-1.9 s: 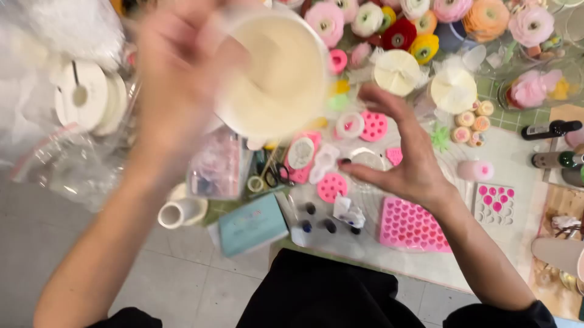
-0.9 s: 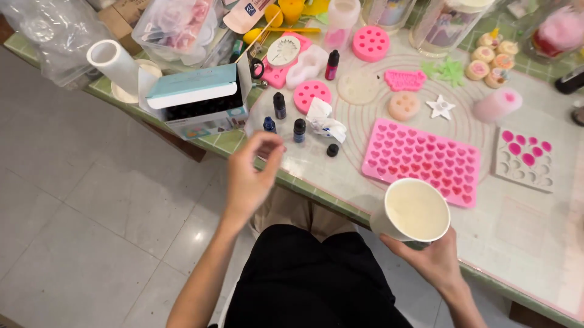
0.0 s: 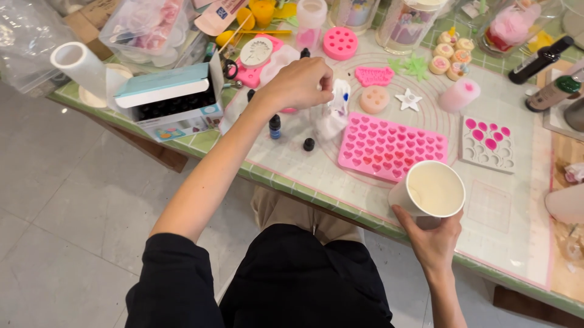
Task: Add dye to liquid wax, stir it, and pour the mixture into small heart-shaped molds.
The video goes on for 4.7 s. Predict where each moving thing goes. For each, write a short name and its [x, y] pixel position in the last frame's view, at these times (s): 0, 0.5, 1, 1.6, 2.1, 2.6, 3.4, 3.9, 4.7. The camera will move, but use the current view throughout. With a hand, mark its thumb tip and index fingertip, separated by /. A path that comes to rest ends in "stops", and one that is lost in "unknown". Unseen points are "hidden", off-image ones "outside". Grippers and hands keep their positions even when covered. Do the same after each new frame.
white paper cup: [431, 190] [428, 201] [425, 203] [429, 200] [429, 200] [429, 200] [429, 200] [429, 200] [425, 215]
crumpled stained white tissue: [336, 108] [338, 122] [311, 136] [321, 140] [301, 131] stops
left hand: [326, 97]/[320, 94] [324, 100]/[315, 98] [291, 114]/[299, 102] [303, 144]/[310, 146] [267, 108]/[276, 96] [283, 152]/[288, 142] [161, 143]/[164, 132] [284, 157]/[282, 143] [425, 250]/[413, 172]
right hand: [396, 209]/[438, 188] [394, 222]/[460, 189] [399, 230]/[467, 195] [450, 252]/[488, 206] [541, 268]/[542, 224] [315, 172]/[322, 142] [296, 163]/[303, 140] [375, 242]/[388, 234] outside

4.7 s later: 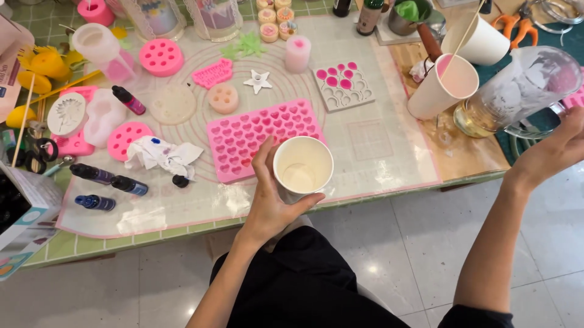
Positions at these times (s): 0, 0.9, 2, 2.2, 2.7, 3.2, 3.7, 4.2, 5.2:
white paper cup: [302, 168] [314, 179] [322, 182] [322, 182] [321, 183] [323, 185] [323, 184] [327, 185] [328, 182]
clear glass pitcher: [516, 91] [502, 136] [376, 160] [373, 159] [372, 160] [373, 161] [375, 160] [385, 159] [401, 148]
left hand: [322, 197]/[269, 136] [325, 206]/[301, 152] [335, 213]/[304, 145] [334, 213]/[304, 145] [332, 212]/[304, 146] [332, 214]/[304, 146] [334, 214]/[304, 146] stops
right hand: [581, 115]/[561, 124] [553, 121]/[537, 109] [397, 121]/[436, 131] [395, 118]/[431, 130] [396, 119]/[430, 129] [396, 119]/[428, 129] [399, 118]/[434, 131] [406, 124]/[435, 140] [445, 121]/[455, 141]

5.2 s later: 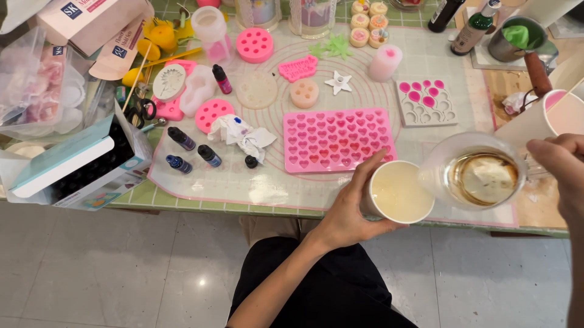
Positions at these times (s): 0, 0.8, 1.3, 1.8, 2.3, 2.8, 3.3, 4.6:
white paper cup: [399, 192] [398, 193] [395, 189] [392, 189] [394, 190] [393, 189] [388, 182] [310, 185]
clear glass pitcher: [474, 171] [552, 182] [478, 178] [463, 178] [460, 180] [466, 177] [577, 170] hidden
left hand: [401, 228]/[383, 151] [393, 221]/[382, 148] [403, 223]/[376, 145] [402, 225]/[376, 146] [402, 225]/[378, 147] [402, 225]/[376, 147] [397, 216]/[367, 142] [325, 218]/[278, 150]
right hand: [541, 152]/[549, 176] outside [537, 149]/[558, 179] [510, 147]/[539, 168] [501, 149]/[537, 171] [514, 141]/[539, 167] outside [505, 164]/[498, 167]

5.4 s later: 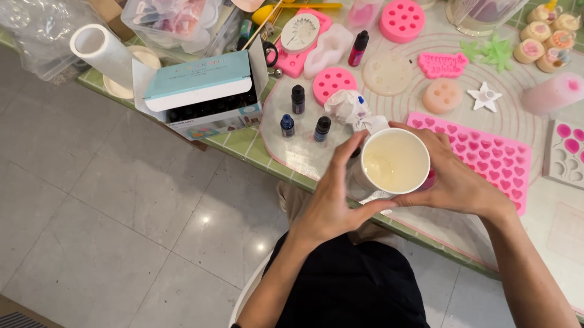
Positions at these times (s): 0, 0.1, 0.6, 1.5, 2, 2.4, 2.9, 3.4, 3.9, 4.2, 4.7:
white paper cup: [393, 162] [391, 161] [391, 155] [392, 177] stops
blue dye bottle: [287, 126] [287, 126] [287, 126] [376, 166] [380, 152] [380, 148] [381, 148] stops
left hand: [388, 204]/[354, 132] [348, 187]/[314, 136] [291, 134]/[261, 97] [385, 174]/[395, 144] [402, 170]/[395, 147] [405, 165]/[392, 146] [408, 165]/[392, 148] [409, 168]/[391, 151] [408, 168]/[393, 149] [408, 168]/[395, 149] [407, 170]/[391, 152]
right hand: [393, 206]/[391, 128] [391, 205]/[392, 125] [380, 192]/[389, 136] [375, 202]/[386, 154] stops

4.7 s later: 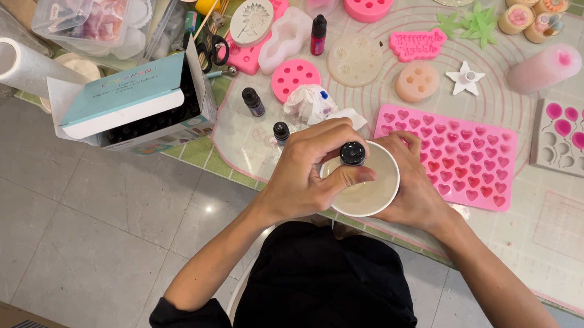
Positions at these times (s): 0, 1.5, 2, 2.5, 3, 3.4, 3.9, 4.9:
white paper cup: [361, 180] [366, 159] [363, 156] [368, 161] stops
blue dye bottle: [352, 154] [263, 133] stops
purple dye bottle: [255, 103] [255, 103] [257, 102] [238, 88] [325, 136] [324, 132] [329, 127] [359, 119]
black bottle cap: [249, 94] [249, 94] [253, 93] [228, 81] [381, 124] [359, 125] [458, 102] [440, 127]
left hand: [374, 179]/[356, 158] [244, 145]/[236, 96] [265, 109]/[264, 81] [253, 94]/[257, 71] [356, 142]/[342, 103] [324, 113]/[340, 115] [325, 115]/[336, 116] [375, 145]/[370, 131]
right hand: [352, 205]/[361, 151] [353, 196]/[366, 143] [357, 209]/[383, 114] [427, 158]/[439, 96] [373, 129]/[379, 98] [364, 146]/[355, 118] [440, 123]/[452, 94] [438, 145]/[447, 126]

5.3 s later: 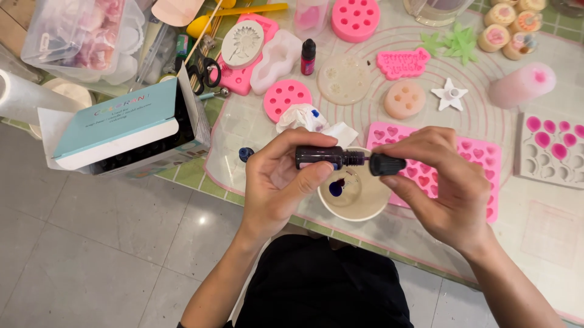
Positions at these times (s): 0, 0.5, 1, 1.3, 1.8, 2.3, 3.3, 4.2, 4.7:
blue dye bottle: [245, 155] [245, 155] [245, 155] [245, 155] [245, 155] [245, 155] [254, 173] [285, 175] [316, 154]
purple dye bottle: [324, 158] [311, 176] [264, 161] [271, 121] [257, 103] [237, 140] stops
black bottle cap: [386, 165] [359, 167] [317, 125] [298, 74] [260, 107] [233, 131] stops
black bottle cap: [286, 203] [286, 203] [286, 203] [286, 203] [310, 173] [321, 160] [271, 151] [299, 158] [329, 135]
left hand: [327, 171]/[329, 143] [320, 179]/[321, 152] [282, 155]/[275, 125] [286, 121]/[276, 75] [256, 110]/[252, 90] [256, 149]/[239, 106] [275, 173]/[260, 144] [280, 164]/[305, 162] [311, 144]/[336, 136]
right hand: [385, 180]/[392, 149] [383, 173]/[366, 147] [316, 150]/[312, 117] [285, 93]/[306, 75] [312, 161]/[309, 151] [322, 162]/[314, 139] [291, 156]/[268, 133] [314, 175]/[285, 129] [331, 131]/[341, 115]

